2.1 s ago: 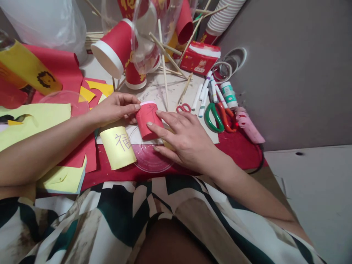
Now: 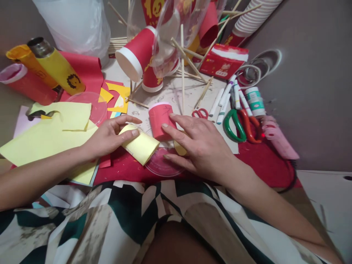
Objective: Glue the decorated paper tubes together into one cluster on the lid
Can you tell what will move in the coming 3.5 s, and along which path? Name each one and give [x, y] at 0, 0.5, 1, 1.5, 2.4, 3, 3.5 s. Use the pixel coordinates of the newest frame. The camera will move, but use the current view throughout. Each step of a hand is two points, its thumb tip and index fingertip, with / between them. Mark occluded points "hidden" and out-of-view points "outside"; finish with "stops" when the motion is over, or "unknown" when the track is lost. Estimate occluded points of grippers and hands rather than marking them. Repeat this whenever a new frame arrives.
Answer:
pale yellow paper tube with drawn character: [140, 144] [138, 148] [137, 148] [136, 153] [146, 146] stops
pale yellow paper tube with drawn character: [180, 148] [180, 148] [180, 148] [194, 164] [188, 140] [191, 141] [197, 150]
left hand: [144, 132]/[142, 125] [124, 160]/[128, 119] [127, 159]/[132, 125] [131, 163]/[142, 139] [136, 151]/[148, 133] [133, 155]/[147, 131] [95, 90]/[95, 79]
right hand: [165, 152]/[162, 128] [174, 156]/[171, 126] [222, 161]/[219, 124] [209, 174]/[203, 149] [202, 144]/[196, 124] [202, 142]/[199, 122] [220, 136]/[218, 119]

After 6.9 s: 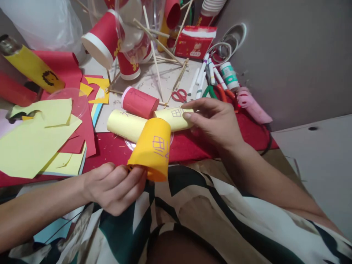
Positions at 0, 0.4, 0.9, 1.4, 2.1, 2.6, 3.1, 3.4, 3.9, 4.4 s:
short red paper tube with pale rim: [140, 103] [140, 103] [140, 103] [140, 103] [142, 105] [139, 107] [137, 107] [138, 104] [135, 104] [133, 98]
pale yellow paper tube with drawn character: [174, 119] [173, 116] [170, 113] [169, 109] stops
golden yellow paper tube with black trim: [151, 149] [166, 147] [167, 144] [161, 147] [165, 148] [167, 146] [172, 139] [180, 141] [173, 142] [173, 142]
left hand: [134, 181]/[141, 182] [158, 179]/[156, 175] [161, 174]/[175, 167] [147, 187]/[161, 179] [151, 96]/[155, 94] [149, 99]/[154, 99] [148, 99]/[152, 98] [146, 100]/[151, 97] [141, 94]/[149, 89] [115, 103]/[115, 92]
right hand: [180, 115]/[181, 110] [180, 114]/[180, 108] [178, 116]/[176, 104] [195, 125]/[194, 101] [181, 158]/[162, 147] [179, 151]/[163, 140] [178, 139]/[168, 120] [183, 137]/[171, 125] [174, 139]/[165, 126] [174, 139]/[164, 127]

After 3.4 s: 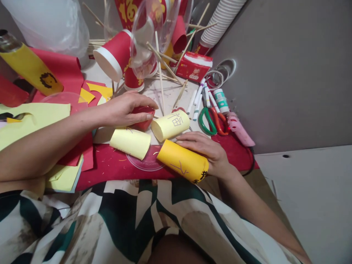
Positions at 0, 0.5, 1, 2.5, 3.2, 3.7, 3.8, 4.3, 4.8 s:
short red paper tube with pale rim: [142, 119] [140, 118] [138, 112] stops
golden yellow paper tube with black trim: [183, 161] [176, 160] [176, 161] [175, 162] [172, 161] [172, 160] [173, 160] stops
red paper tube with gold leaf drawing: [12, 92] [12, 92] [12, 92] [12, 92] [77, 140] [128, 178] [130, 174] [134, 168] [130, 171]
left hand: [152, 118]/[156, 113] [149, 112]/[155, 106] [123, 119]/[122, 106] [39, 83]/[27, 77] unknown
right hand: [185, 156]/[175, 144] [175, 156]/[168, 144] [175, 157]/[167, 145] [174, 157]/[166, 146] [173, 156]/[164, 147] [175, 157]/[166, 149] [176, 158]/[167, 149] stops

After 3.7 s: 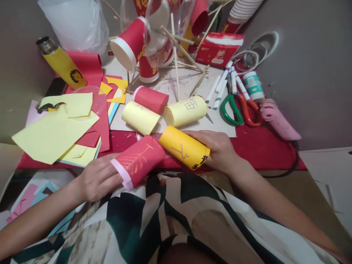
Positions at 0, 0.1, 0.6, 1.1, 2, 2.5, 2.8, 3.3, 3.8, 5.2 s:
short red paper tube with pale rim: [151, 99] [151, 99] [151, 99] [151, 99] [151, 99] [151, 99] [151, 99] [151, 99] [149, 101] [162, 99]
red paper tube with gold leaf drawing: [139, 161] [141, 157] [146, 153] [141, 155] [142, 148] [141, 155] stops
left hand: [121, 178]/[123, 171] [128, 179]/[129, 176] [133, 165]/[133, 166] [123, 169]/[125, 170] [130, 162]/[134, 161] [116, 166]/[123, 161] [107, 160]/[112, 153] [143, 120]/[148, 110] [139, 109]/[132, 92] [139, 107]/[139, 95]
right hand: [188, 145]/[178, 136] [189, 146]/[179, 136] [192, 147]/[181, 134] [191, 148]/[180, 135] [191, 144]/[180, 133] [200, 146]/[191, 128] [227, 149]/[218, 120] [159, 89]/[152, 78] [142, 89]/[136, 90] [159, 81]/[166, 84]

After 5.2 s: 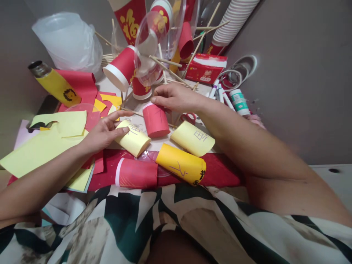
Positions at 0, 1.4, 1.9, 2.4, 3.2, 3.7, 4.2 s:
pale yellow paper tube with drawn character: [193, 139] [190, 139] [191, 137] [187, 136] [186, 136] [186, 137] [188, 135]
red paper tube with gold leaf drawing: [136, 174] [136, 174] [136, 174] [136, 174] [136, 174] [142, 169] [144, 168]
left hand: [133, 129]/[134, 116] [122, 151]/[128, 121] [126, 150]/[133, 127] [127, 151]/[134, 127] [108, 153]/[114, 127] [128, 176]/[135, 154] [133, 175]/[136, 153]
right hand: [152, 102]/[159, 105] [189, 147]/[189, 116] [190, 148]/[181, 125] [185, 148]/[174, 125] [185, 147]/[174, 123] [188, 148]/[176, 122] [190, 144]/[176, 123]

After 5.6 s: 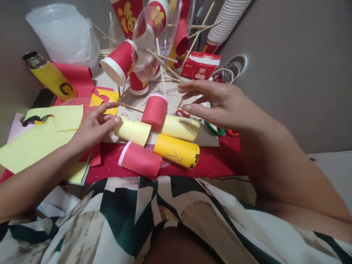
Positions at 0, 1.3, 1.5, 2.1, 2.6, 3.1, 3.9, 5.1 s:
pale yellow paper tube with drawn character: [180, 128] [173, 126] [173, 122] [172, 127] [172, 127] [172, 127] [172, 127] [175, 122]
left hand: [125, 118]/[121, 106] [132, 98]/[129, 109] [135, 97]/[132, 108] [134, 95]/[130, 101] [126, 122]/[123, 110] [122, 123]/[120, 111] [125, 104]/[119, 100] [151, 106]/[149, 92]
right hand: [181, 112]/[173, 93] [175, 114]/[170, 114] [176, 112]/[172, 114] [188, 108]/[184, 100] [193, 159]/[195, 134] [180, 162]/[181, 141] [181, 127]/[183, 112] [186, 109]/[179, 99]

